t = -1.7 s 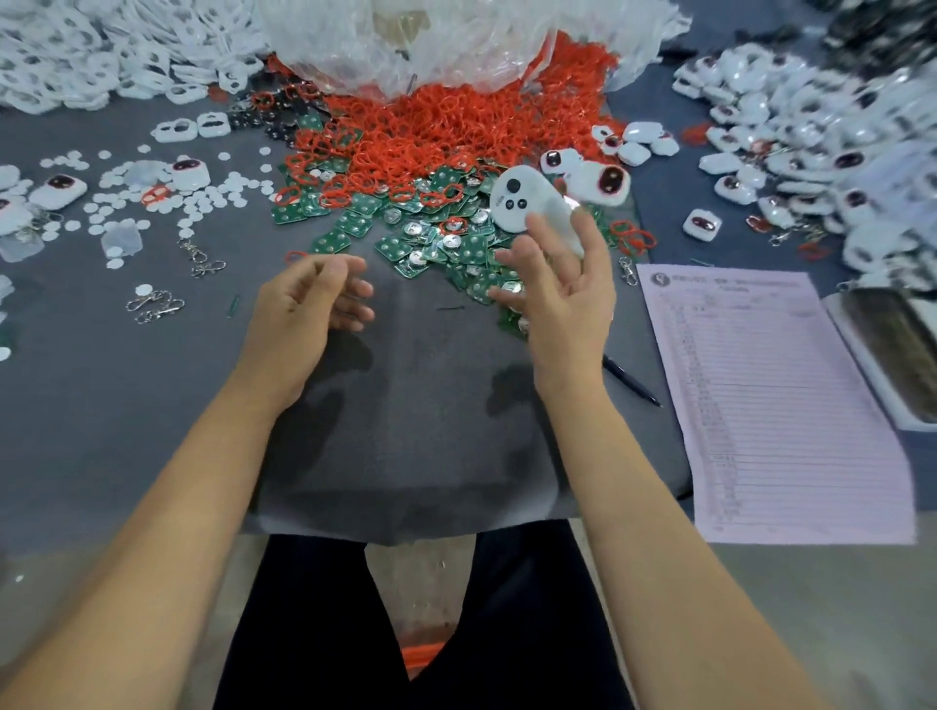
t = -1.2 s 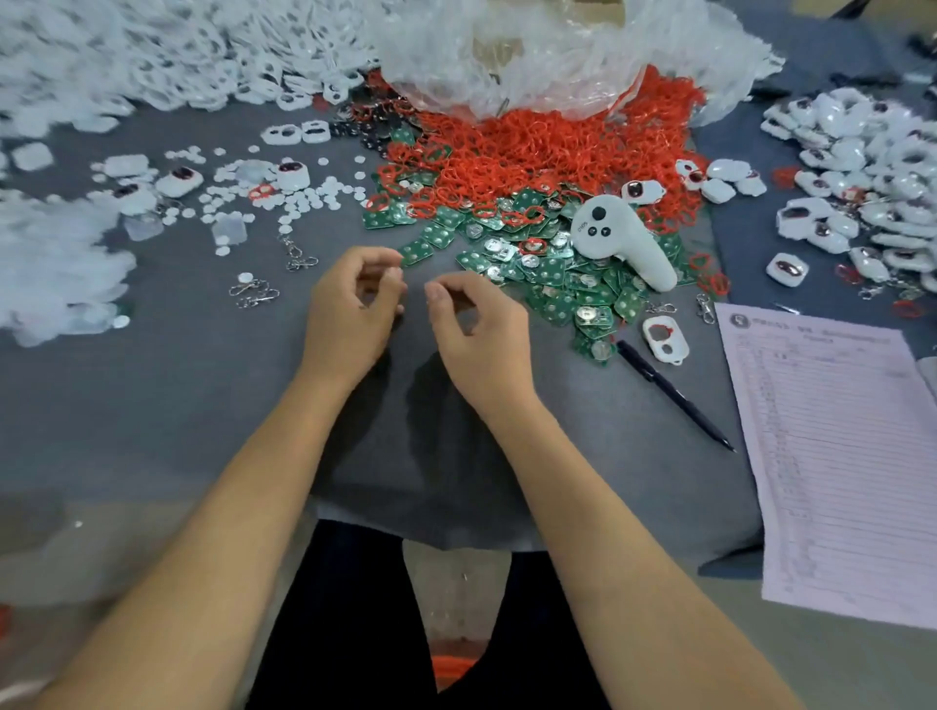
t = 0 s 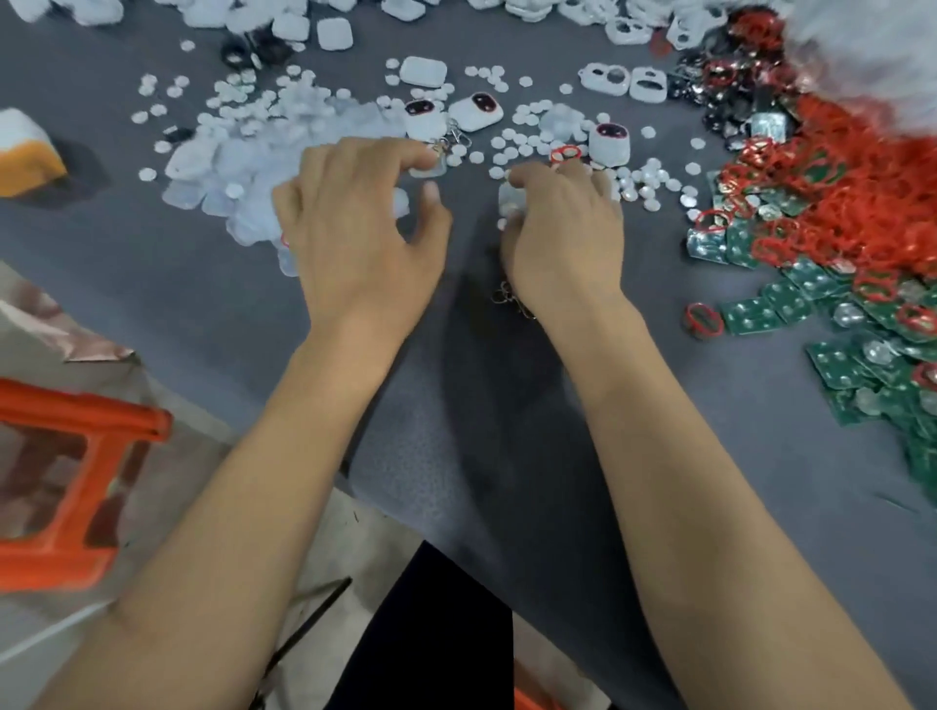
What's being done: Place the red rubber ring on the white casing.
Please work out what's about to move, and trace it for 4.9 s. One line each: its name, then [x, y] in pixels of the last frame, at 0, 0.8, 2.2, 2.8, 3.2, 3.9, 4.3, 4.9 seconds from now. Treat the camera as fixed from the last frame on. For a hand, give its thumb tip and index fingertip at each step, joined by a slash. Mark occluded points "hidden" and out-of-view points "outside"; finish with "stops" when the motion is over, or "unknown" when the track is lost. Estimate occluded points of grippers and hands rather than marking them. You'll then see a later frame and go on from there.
translucent plastic insert: [511, 199] [646, 305] [822, 613] [822, 613] [822, 613] [722, 467] [715, 406] [715, 406]
green circuit board with coin battery: hidden hidden hidden [825, 468] [764, 487] [777, 475] [780, 452] [786, 448]
red rubber ring: [704, 319] [704, 319] [704, 319] [704, 319] [704, 319] [704, 319] [709, 335] [716, 363]
left hand: [419, 180]/[427, 157] [590, 342]/[613, 285] [733, 435]/[739, 434] [735, 437]/[739, 437] [726, 437]/[735, 424] [733, 479]/[719, 437] [747, 389]/[728, 347] [712, 376]/[697, 365]
right hand: [521, 210]/[514, 176] [664, 305]/[650, 281] [852, 467]/[843, 447] [802, 459]/[810, 448] [800, 508]/[785, 470] [824, 478]/[807, 452] [825, 454]/[823, 457] [819, 457]/[819, 452]

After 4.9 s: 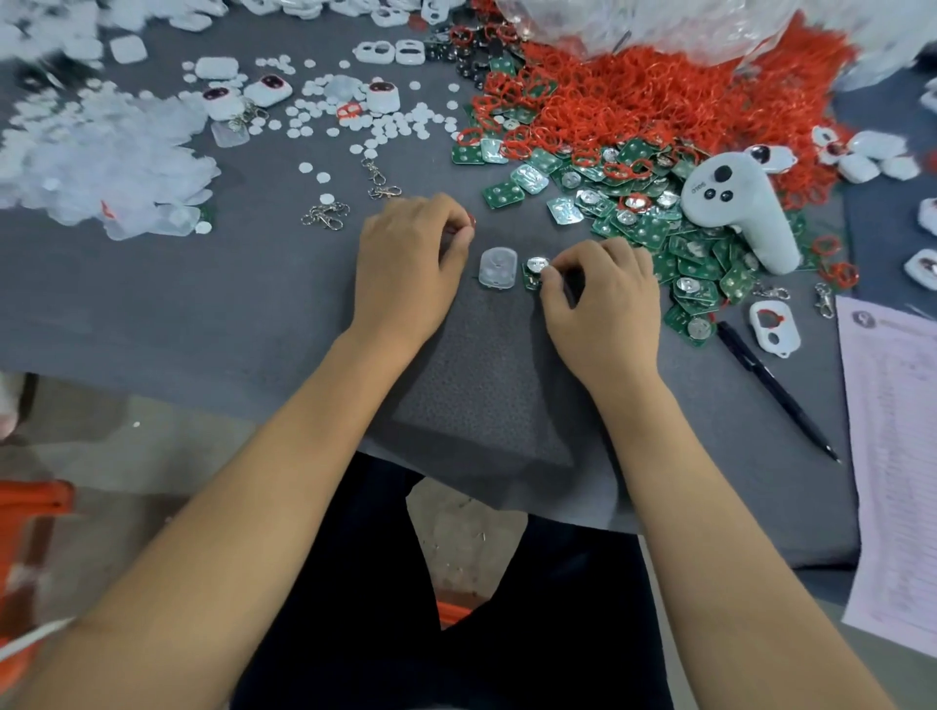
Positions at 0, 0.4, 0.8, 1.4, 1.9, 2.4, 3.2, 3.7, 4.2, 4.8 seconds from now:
red rubber ring: [471, 223] [469, 265] stops
left hand: [464, 228]/[459, 227] [479, 263]/[468, 232] [406, 204]/[422, 187] [326, 188]/[309, 183] [351, 193]/[335, 191] [402, 194]/[399, 197] [426, 240]/[430, 239] [459, 255]/[459, 251] [440, 233]/[453, 239] [389, 251]/[402, 257]
right hand: [551, 266]/[560, 269] [583, 290]/[559, 270] [573, 277]/[553, 262] [469, 230]/[453, 228] [461, 240]/[444, 236] [527, 221]/[510, 207] [604, 255]/[587, 237] [599, 256]/[581, 239] [600, 257]/[583, 240] [510, 243]/[501, 246]

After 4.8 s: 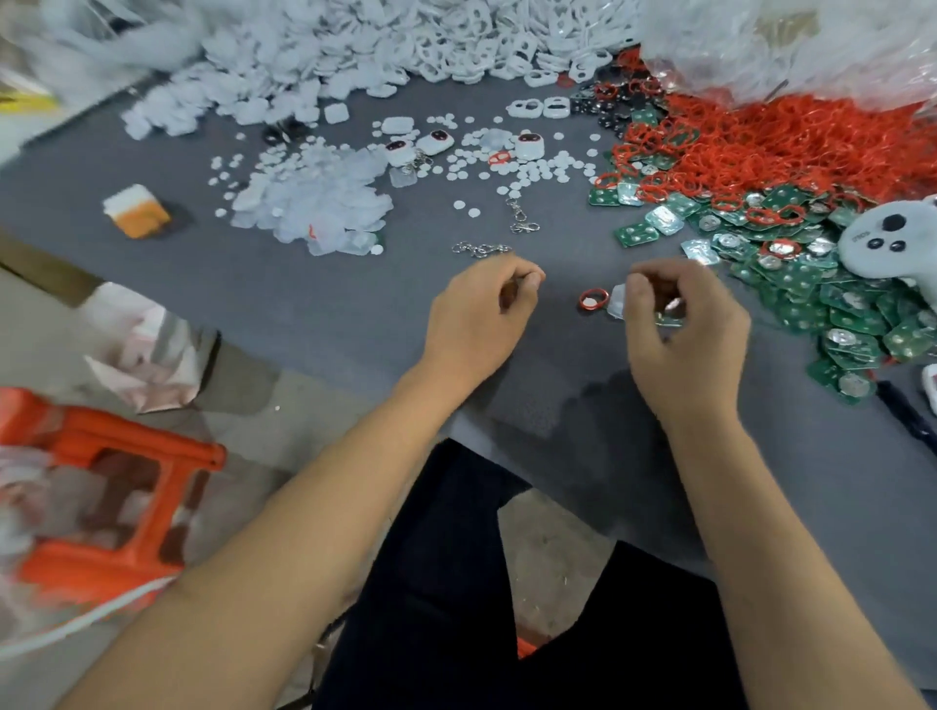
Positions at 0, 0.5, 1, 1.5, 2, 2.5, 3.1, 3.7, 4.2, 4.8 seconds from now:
white casing back lid: hidden hidden hidden [338, 109] [351, 96] [353, 88] [495, 133] [620, 283] [665, 353] [663, 357]
white casing front with cutouts: hidden hidden hidden hidden hidden hidden [556, 79] [770, 329] [788, 338] [747, 348]
left hand: [526, 278]/[536, 283] [335, 252]/[348, 253] [325, 122]/[336, 121] [338, 110]/[326, 122] [340, 89]/[344, 110] [333, 81]/[341, 95] [477, 139]/[492, 153] [621, 266]/[622, 264] [693, 349]/[676, 298] [657, 385]/[664, 339]
right hand: [645, 277]/[635, 280] [415, 245]/[409, 255] [380, 107]/[378, 121] [386, 95]/[387, 83] [362, 80]/[384, 72] [404, 67]/[400, 66] [601, 104]/[609, 116] [725, 317]/[743, 306] [719, 334]/[748, 326] [751, 333]/[765, 319]

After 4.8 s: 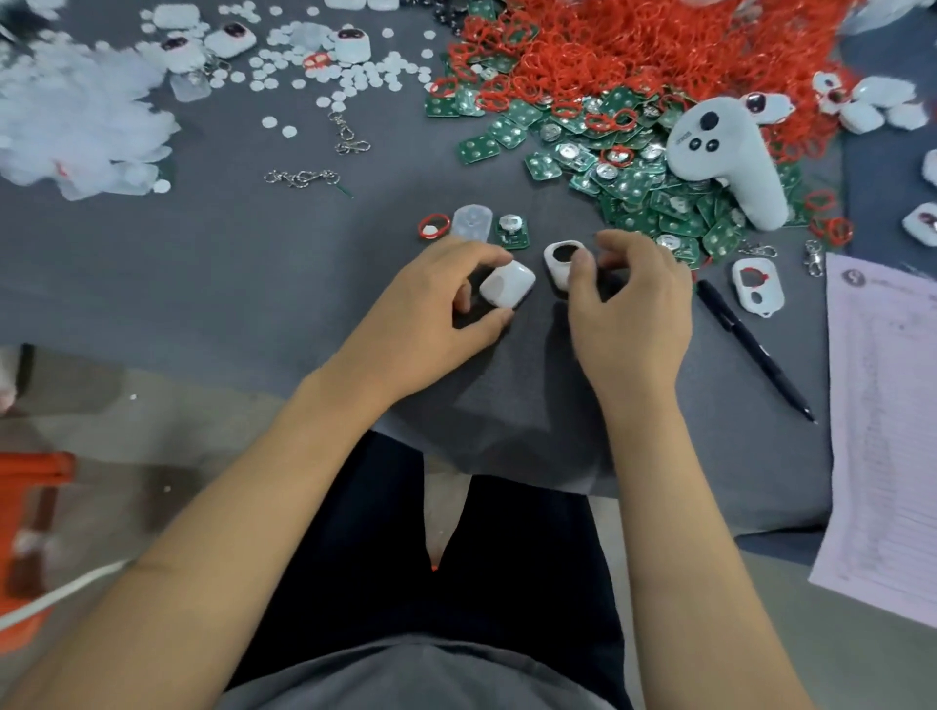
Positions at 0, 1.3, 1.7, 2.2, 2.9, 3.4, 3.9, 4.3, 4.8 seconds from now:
white casing back lid: [507, 284] [489, 262] [488, 238] [471, 219] [528, 235] [497, 249] [463, 295] stops
white casing front with cutouts: [565, 263] [523, 239] stops
left hand: [504, 315]/[507, 264] [466, 251]/[469, 244] [472, 257]/[475, 217] [454, 249]/[454, 187] [449, 248]/[465, 216] [424, 251]/[415, 215] [424, 244]/[428, 225] [422, 248]/[419, 228] [475, 306]/[454, 242]
right hand: [587, 248]/[602, 232] [519, 274]/[525, 288] [504, 257]/[519, 293] [516, 249]/[506, 260] [557, 230]/[556, 235] [528, 249]/[530, 267] [493, 262]/[506, 283] [533, 250]/[530, 279] [529, 258]/[559, 228]

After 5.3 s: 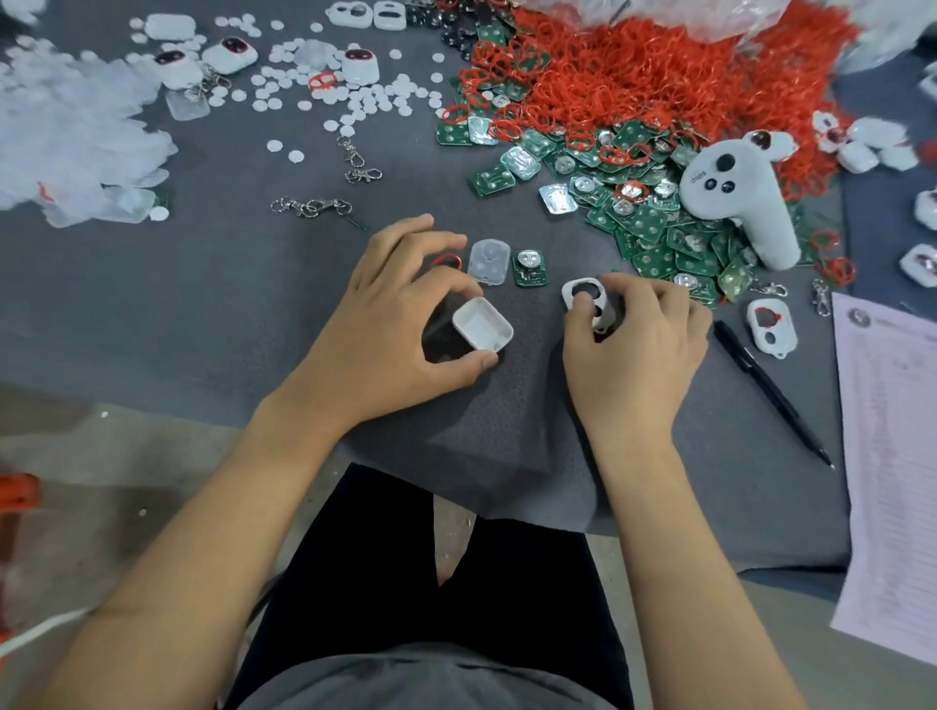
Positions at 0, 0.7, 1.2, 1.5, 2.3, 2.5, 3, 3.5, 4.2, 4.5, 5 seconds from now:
red rubber ring: [447, 263] [447, 263] [447, 263] [447, 263] [447, 263] [440, 271] [448, 274] [443, 270] [466, 259] [476, 282] [502, 339]
white casing back lid: [482, 325] [408, 249] [398, 249] [367, 272] [378, 255] [369, 258] [393, 258] [415, 260] [348, 280] stops
white casing front with cutouts: [586, 299] [580, 313] [580, 313] [580, 313] hidden hidden hidden hidden hidden [416, 293] [474, 319]
left hand: [490, 351]/[471, 293] [397, 239]/[407, 233] [373, 230]/[382, 226] [373, 262]/[376, 226] [379, 235]/[393, 206] [354, 232]/[384, 220] [375, 228]/[400, 222] [394, 238]/[415, 262] [441, 275]/[440, 285] [438, 268]/[447, 287] [426, 242]/[484, 290]
right hand: [593, 294]/[609, 280] [558, 288]/[571, 270] [494, 273]/[480, 249] [587, 289]/[625, 275] [476, 255]/[462, 249] [492, 284]/[471, 265] [466, 275]/[462, 271] [473, 260]/[483, 272] [500, 264]/[501, 294] [489, 288]/[495, 289] [505, 321]/[505, 301]

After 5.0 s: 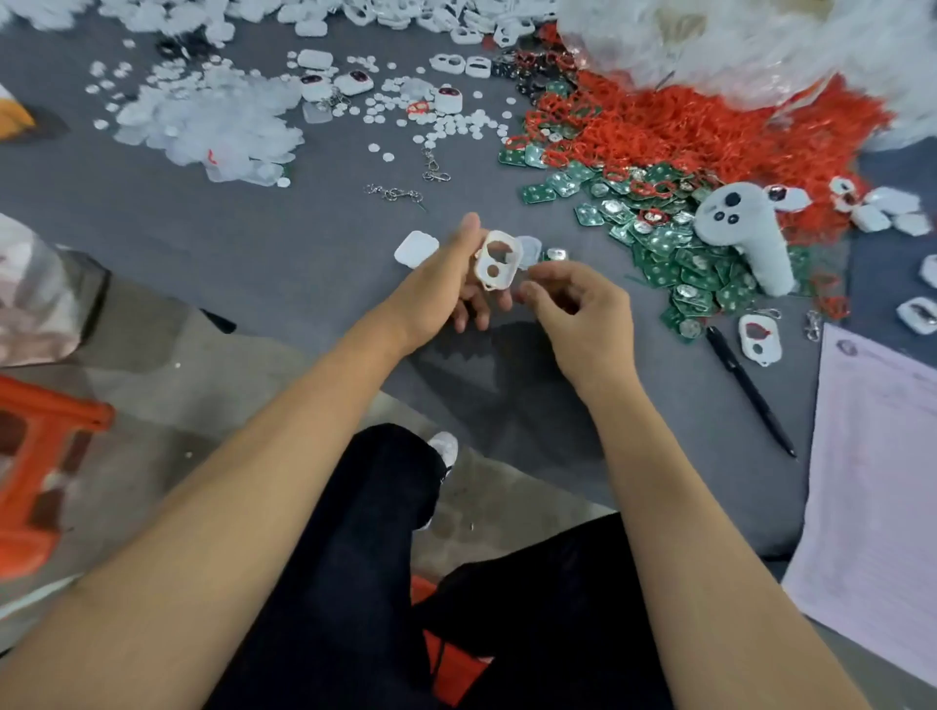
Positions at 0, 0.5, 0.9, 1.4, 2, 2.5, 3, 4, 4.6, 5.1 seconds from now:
red rubber ring: [518, 291] [549, 272] [515, 256] [518, 253] [496, 251] [495, 243] [494, 240] [496, 243] [496, 250] [489, 250]
white casing front with cutouts: [498, 259] [507, 259] [485, 251] [457, 234] [472, 254] [473, 252] [477, 249] [476, 249] [471, 251] [470, 258]
left hand: [474, 215]/[513, 267] [489, 247]/[516, 247] [478, 237]/[497, 226] [461, 211]/[492, 245] [483, 249]/[494, 243] [479, 250]/[490, 259] [466, 244]/[495, 246] [470, 241]/[490, 226] [481, 238]/[490, 234] [473, 241]/[487, 241]
right hand: [526, 291]/[528, 275] [563, 269]/[560, 267] [527, 261]/[526, 260] [527, 256]/[521, 263] [509, 255]/[505, 256] [505, 256]/[504, 240] [508, 260]/[509, 238] [505, 261]/[506, 242] [501, 268]/[499, 243] [500, 266]/[499, 241]

